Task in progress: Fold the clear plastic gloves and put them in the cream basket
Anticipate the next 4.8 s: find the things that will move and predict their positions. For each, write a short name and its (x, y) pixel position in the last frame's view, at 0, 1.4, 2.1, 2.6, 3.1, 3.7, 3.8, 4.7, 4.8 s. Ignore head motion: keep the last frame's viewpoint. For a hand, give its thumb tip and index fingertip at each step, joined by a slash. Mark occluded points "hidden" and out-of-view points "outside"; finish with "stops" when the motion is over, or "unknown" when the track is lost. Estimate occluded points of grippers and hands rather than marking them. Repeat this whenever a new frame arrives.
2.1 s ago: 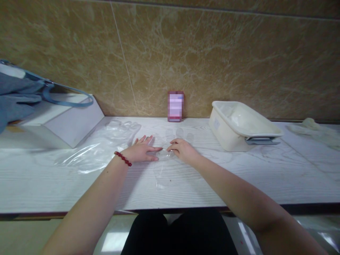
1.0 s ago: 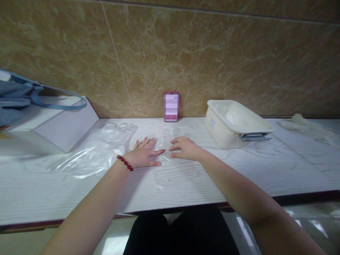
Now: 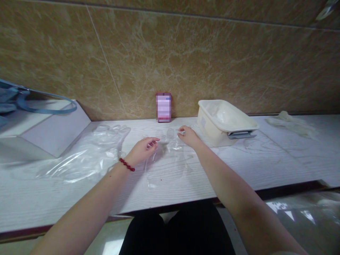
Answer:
clear plastic glove: (166, 154) (165, 155) (167, 155) (167, 158) (167, 155) (164, 150) (164, 151) (161, 138) (161, 138)
left hand: (158, 144)/(160, 141) (165, 139)/(164, 135) (171, 153)/(171, 143) (150, 180)/(153, 172) (151, 171)/(152, 170) (150, 170)/(150, 162) (149, 166)/(149, 163) (149, 130)/(144, 129) (149, 133)/(141, 129)
right hand: (179, 134)/(178, 131) (178, 145)/(174, 141) (180, 151)/(177, 147) (196, 168)/(189, 161) (192, 175)/(185, 156) (178, 159)/(172, 149) (179, 155)/(173, 151) (174, 136)/(175, 138) (174, 137)/(175, 138)

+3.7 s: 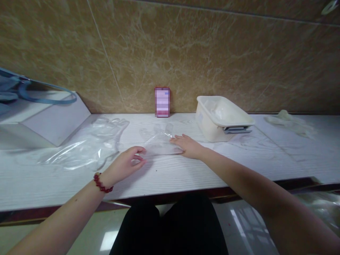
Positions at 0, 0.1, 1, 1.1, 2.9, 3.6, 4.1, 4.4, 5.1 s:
clear plastic glove: (160, 143) (160, 143) (158, 132) (158, 132) (154, 132) (159, 132) (157, 132) (157, 132) (162, 131)
left hand: (145, 160)/(146, 153) (144, 157)/(145, 154) (147, 123)/(142, 122) (147, 126)/(140, 122) unknown
right hand: (174, 152)/(169, 142) (175, 148)/(170, 145) (171, 131)/(172, 133) (172, 131)/(172, 133) (169, 131)/(169, 126) (164, 137)/(168, 128) (167, 138)/(170, 128) (176, 139)/(174, 134) (172, 140)/(169, 137)

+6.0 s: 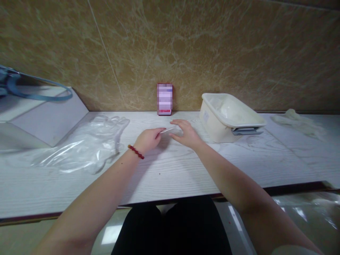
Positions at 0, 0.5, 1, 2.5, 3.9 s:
clear plastic glove: (168, 131) (165, 140) (166, 140) (167, 132) (230, 114)
left hand: (162, 134)/(166, 131) (156, 131)/(160, 127) (153, 133)/(153, 129) (159, 136)/(160, 123) (161, 135)/(160, 126)
right hand: (171, 134)/(170, 124) (171, 136)/(169, 135) (175, 134)/(174, 132) (174, 129)/(173, 128) (224, 112)/(223, 109)

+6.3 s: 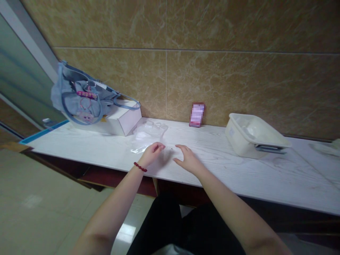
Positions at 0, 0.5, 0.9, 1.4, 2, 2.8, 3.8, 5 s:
clear plastic glove: (155, 145) (164, 155) (171, 167) (198, 162) (210, 153) (212, 126) (200, 146) (206, 146)
left hand: (164, 147)/(165, 148) (157, 141)/(160, 141) (152, 147)/(157, 144) (165, 137)/(170, 139) (204, 132)/(200, 131) (198, 118)/(197, 116) (184, 142)/(182, 141) (203, 145)/(201, 139)
right hand: (175, 160)/(175, 147) (178, 162)/(174, 153) (187, 169)/(185, 163) (209, 143)/(211, 145) (216, 145)/(216, 143) (219, 126)/(216, 122) (211, 156)/(208, 151) (213, 142)/(213, 143)

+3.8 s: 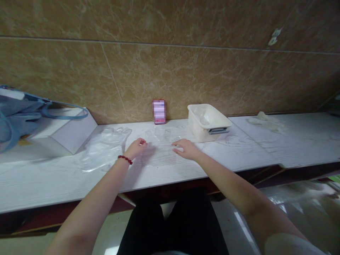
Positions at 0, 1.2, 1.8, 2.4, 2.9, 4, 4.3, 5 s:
clear plastic glove: (161, 144) (168, 143) (167, 144) (166, 145) (164, 145) (157, 146) stops
left hand: (148, 143)/(147, 143) (167, 141)/(166, 135) (169, 141)/(168, 138) (161, 145)/(163, 142) (154, 141)/(154, 138) (144, 131)/(144, 133) (150, 133)/(150, 134) (145, 141)/(148, 139)
right hand: (174, 150)/(172, 146) (177, 136)/(178, 136) (169, 144)/(167, 136) (173, 146)/(171, 143) (173, 149)/(171, 144) (170, 140)/(170, 138) (155, 140)/(155, 134) (153, 141)/(155, 139)

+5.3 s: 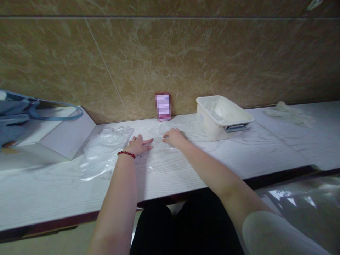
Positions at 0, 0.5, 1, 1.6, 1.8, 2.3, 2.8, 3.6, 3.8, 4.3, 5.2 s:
clear plastic glove: (163, 149) (166, 146) (166, 148) (165, 145) (166, 144) (163, 135) (164, 130) (163, 132) (164, 133) (164, 134) (168, 135)
left hand: (152, 147)/(151, 142) (150, 156)/(151, 153) (151, 170)/(153, 169) (150, 155)/(149, 156) (153, 153)/(151, 148) (152, 132)/(153, 135) (153, 129)/(149, 123) (152, 130)/(152, 127) (151, 129)/(151, 128) (164, 134)/(162, 129) (163, 141)/(163, 142)
right hand: (162, 141)/(164, 138) (176, 135)/(175, 135) (189, 170)/(184, 167) (184, 158)/(181, 152) (182, 146)/(181, 147) (174, 129)/(174, 131) (173, 126)/(172, 127) (174, 127)/(176, 127) (175, 125)/(177, 125) (165, 132)/(166, 126) (177, 134)/(175, 135)

